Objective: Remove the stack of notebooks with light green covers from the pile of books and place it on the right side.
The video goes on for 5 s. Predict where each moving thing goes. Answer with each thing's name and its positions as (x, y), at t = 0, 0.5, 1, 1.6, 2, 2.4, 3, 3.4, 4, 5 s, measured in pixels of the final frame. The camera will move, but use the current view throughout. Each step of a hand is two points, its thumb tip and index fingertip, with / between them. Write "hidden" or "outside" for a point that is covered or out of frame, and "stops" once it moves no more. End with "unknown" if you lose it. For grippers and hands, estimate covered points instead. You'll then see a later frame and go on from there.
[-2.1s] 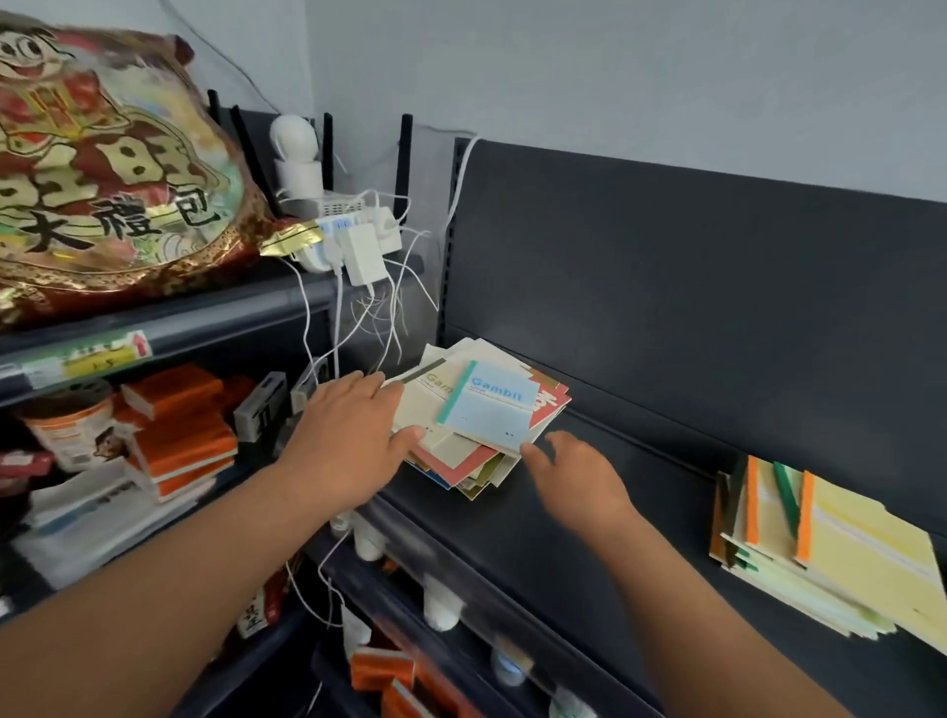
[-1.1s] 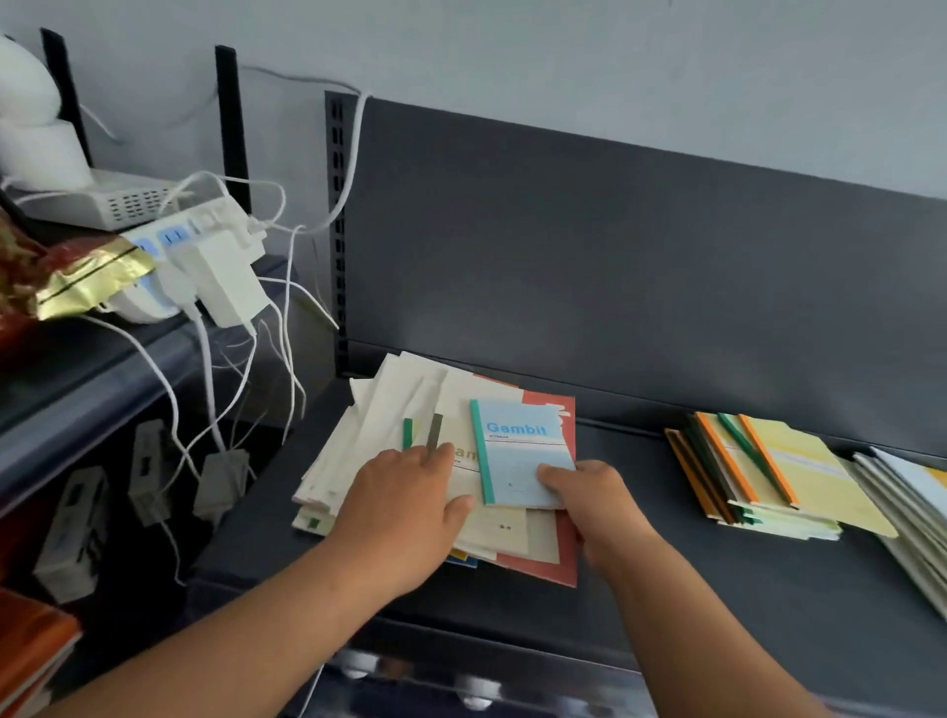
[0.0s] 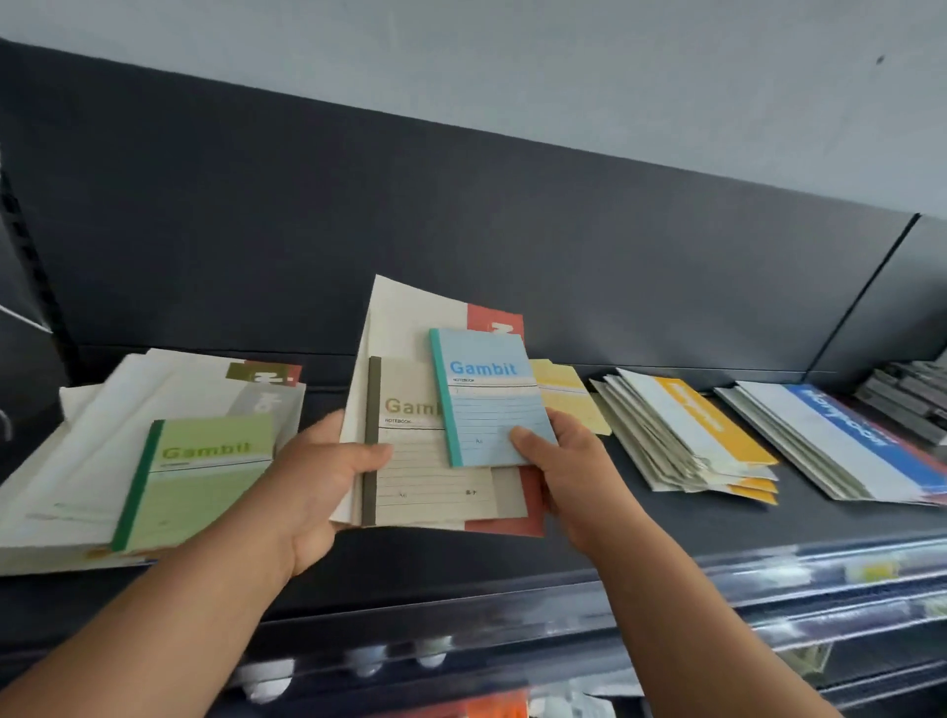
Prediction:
small blue Gambit notebook: (491, 397) (592, 393) hidden hidden hidden hidden hidden hidden hidden hidden
small beige Gambit notebook: (422, 441) (491, 402) (564, 401) (572, 373) (571, 398) (559, 398) (542, 397) stops
white notebook with grey stripe: hidden (508, 318) (532, 312) (455, 351) (483, 351) (630, 351) (703, 404) (713, 426) stops
large white notebook with red stripe: (429, 318) (459, 291) (510, 283) (426, 245) (449, 245) (600, 256) (663, 337) (713, 334) (822, 409) (827, 430)
left hand: (389, 454)/(400, 422) (461, 426)/(462, 389) (537, 407)/(526, 378) (420, 368)/(432, 346) (448, 367)/(452, 344) (613, 359)/(614, 346) (692, 362)/(712, 353) (751, 353)/(757, 349) (863, 431)/(845, 422) (760, 426)/(722, 377)
right hand: (512, 426)/(507, 411) (602, 400)/(597, 408) (585, 404)/(594, 381) (593, 380)/(595, 374) (582, 380)/(592, 376) (666, 375)/(673, 360) (737, 428)/(738, 417) (786, 390)/(800, 412) (922, 422)/(913, 412) (795, 416)/(779, 384)

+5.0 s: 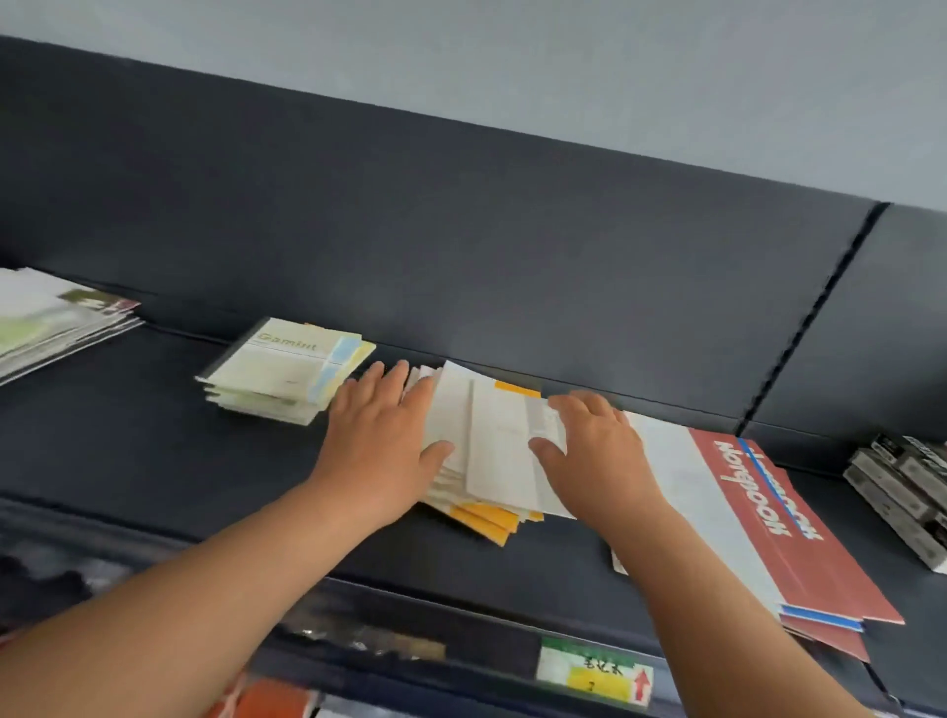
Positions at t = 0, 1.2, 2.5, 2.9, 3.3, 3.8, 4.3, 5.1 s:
small light green Gambit notebook: (15, 333) (15, 333) (51, 394) (28, 352) (121, 384) (299, 351) (313, 365) (286, 356)
white notebook with grey stripe: hidden outside (20, 311) outside (85, 298) (129, 293) (179, 312) (399, 360)
large white notebook with olive stripe: (59, 296) (59, 296) (95, 299) (97, 224) (148, 222) (130, 204) (162, 208) (374, 235)
large white notebook with red stripe: hidden hidden (40, 263) (10, 184) (69, 198) (98, 179) (152, 192) (375, 228)
left hand: (453, 426)/(430, 360) outside outside outside outside/(12, 302) (8, 301)/(41, 283) (53, 318)/(86, 295) (268, 316)/(298, 313)
right hand: (535, 431)/(551, 393) outside/(43, 327) (11, 353)/(27, 352) outside/(1, 291) (84, 338)/(98, 369) (288, 315)/(294, 339) (308, 331)/(308, 339) (380, 410)/(407, 404)

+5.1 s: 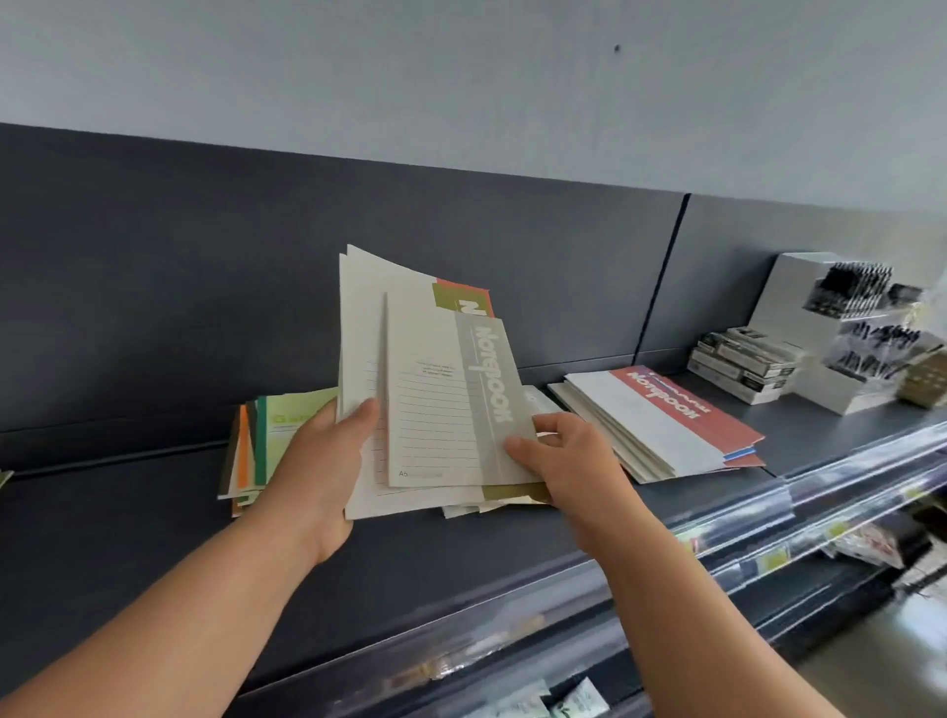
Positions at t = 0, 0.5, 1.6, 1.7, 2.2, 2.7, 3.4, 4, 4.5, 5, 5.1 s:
white notebook with grey stripe: (456, 394) (528, 383) (504, 426) stops
large white notebook with olive stripe: (407, 289) (404, 354) (661, 379) (672, 379) (691, 392) (694, 431) (727, 393) stops
large white notebook with red stripe: (463, 287) (409, 259) (546, 331) (563, 338) (590, 359) (632, 362) (643, 428) (661, 411) stops
left hand: (375, 394)/(394, 382) (357, 366)/(366, 358) (616, 381)/(625, 378) (631, 382)/(640, 375) (639, 378)/(650, 369) (679, 378)/(683, 370) (687, 422)/(657, 395) (597, 513)/(536, 474) outside outside outside
right hand: (504, 438)/(514, 425) (570, 412)/(580, 413) (687, 391)/(683, 388) (708, 386)/(705, 383) (718, 396)/(719, 400) (726, 394)/(710, 395) (728, 414)/(708, 391) (646, 465)/(611, 422) (367, 715)/(328, 604) outside outside

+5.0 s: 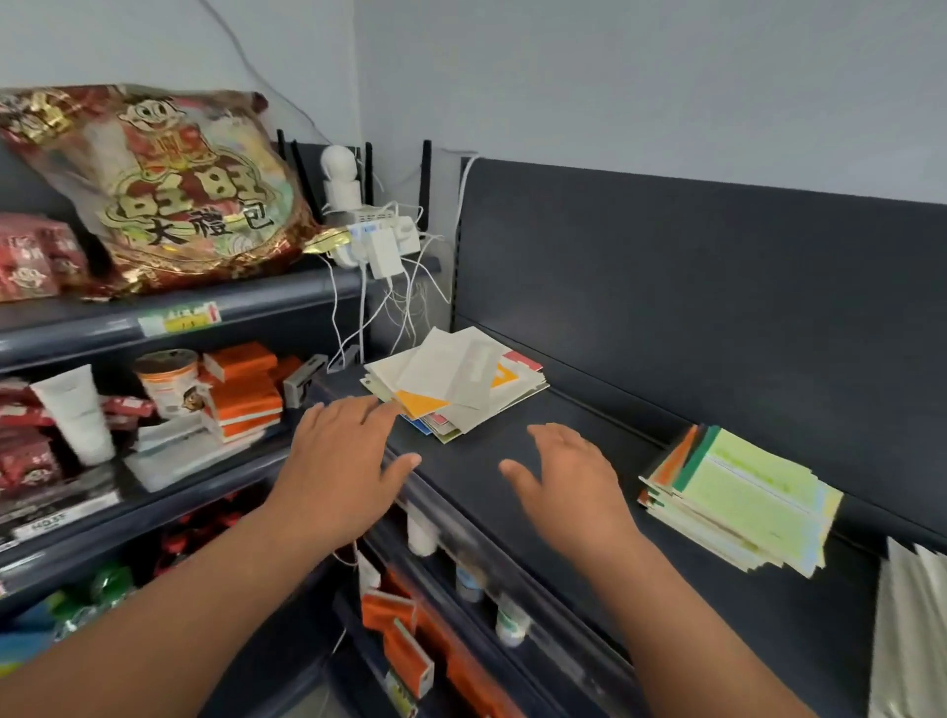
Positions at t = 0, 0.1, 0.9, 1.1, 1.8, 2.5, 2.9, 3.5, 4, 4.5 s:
white notebook with grey stripe: (448, 369) (448, 369) (450, 364) (456, 368) (477, 354) (490, 324) (593, 364) outside outside outside
white notebook with orange stripe: (419, 404) (419, 404) (419, 404) (435, 409) (459, 399) (465, 390) (512, 365) (854, 496) outside outside
white notebook with grey stripe: hidden hidden hidden hidden (535, 327) (562, 301) (576, 274) (887, 377) outside outside
white notebook with grey stripe: hidden hidden hidden hidden hidden hidden (527, 302) (761, 405) outside outside
left hand: (422, 444)/(402, 388) (419, 426)/(398, 377) (433, 375)/(431, 351) (439, 382)/(445, 357) (447, 356)/(461, 339) (461, 355)/(473, 345) (522, 367)/(526, 351) (776, 499)/(797, 464) outside outside
right hand: (505, 455)/(530, 419) (496, 440)/(520, 410) (487, 384)/(502, 408) (493, 385)/(497, 408) (504, 393)/(521, 386) (515, 371)/(533, 366) (638, 437)/(635, 432) outside outside outside

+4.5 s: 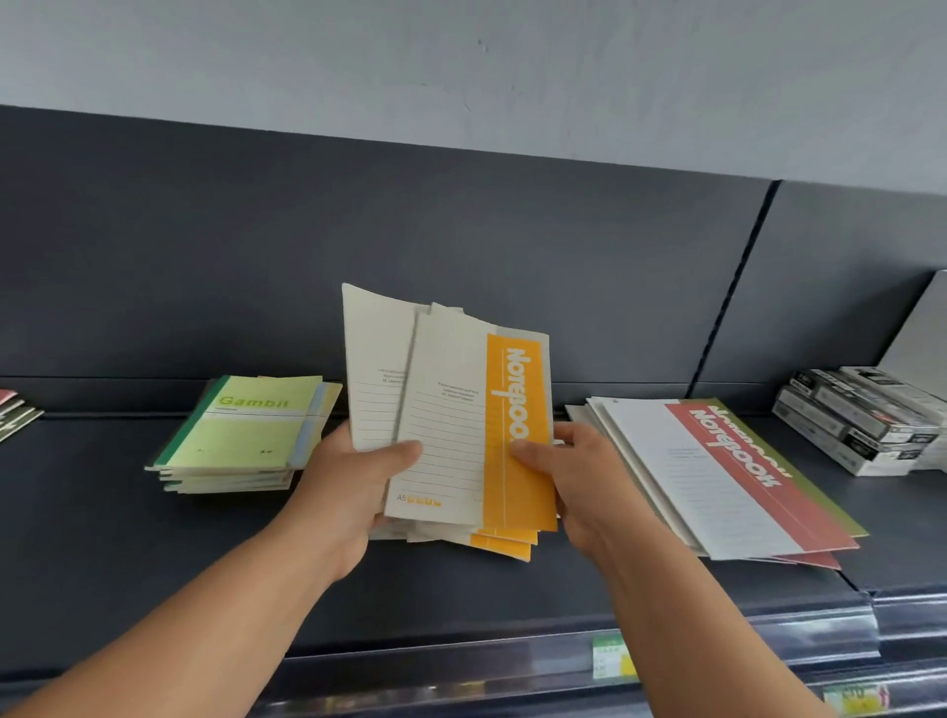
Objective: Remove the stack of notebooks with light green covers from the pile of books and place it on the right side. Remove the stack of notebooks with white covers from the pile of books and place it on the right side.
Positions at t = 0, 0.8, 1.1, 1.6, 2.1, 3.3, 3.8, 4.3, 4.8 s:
white notebook with grey stripe: (495, 466) (452, 498) (452, 498) hidden hidden hidden hidden hidden hidden
white notebook with orange stripe: (473, 425) (539, 440) (527, 460) (506, 512) (506, 512) hidden hidden hidden hidden
white notebook with grey stripe: (451, 314) (434, 404) (414, 388) (472, 401) (517, 457) (509, 422) hidden hidden hidden
white notebook with grey stripe: (377, 363) (360, 358) (317, 349) (387, 356) (402, 366) (435, 439) stops
left hand: (419, 440)/(420, 409) (397, 430)/(397, 396) (366, 420)/(359, 387) (426, 415)/(419, 387) (384, 383)/(390, 373) (387, 459)/(359, 389) outside outside outside
right hand: (506, 439)/(529, 426) (569, 439)/(580, 430) (562, 452)/(571, 444) (521, 416)/(521, 412) (566, 462)/(572, 443) (467, 447)/(491, 413) outside/(64, 447) outside outside

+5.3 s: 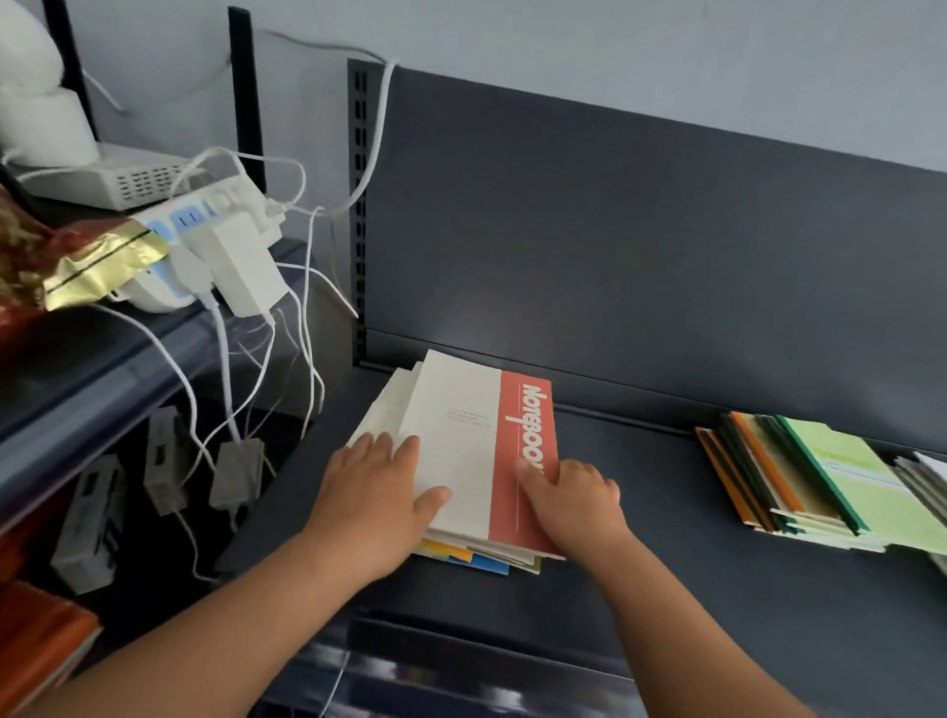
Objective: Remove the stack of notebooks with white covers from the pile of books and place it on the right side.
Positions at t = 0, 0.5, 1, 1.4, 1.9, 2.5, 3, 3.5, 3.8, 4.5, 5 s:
large white notebook with red stripe: (481, 449) (526, 460) (548, 470) (587, 431) (784, 476) outside outside outside outside outside outside
bunch of grey- and olive-striped white notebooks: hidden hidden hidden (504, 360) (734, 384) outside outside outside outside outside outside
left hand: (449, 472)/(420, 433) (469, 469)/(460, 427) (479, 477)/(476, 441) (506, 433)/(483, 395) (749, 534)/(767, 517) outside outside outside outside outside outside
right hand: (517, 455)/(541, 485) (559, 484)/(566, 473) (582, 510)/(579, 488) (623, 490)/(623, 460) (897, 586)/(892, 536) outside outside outside outside outside outside

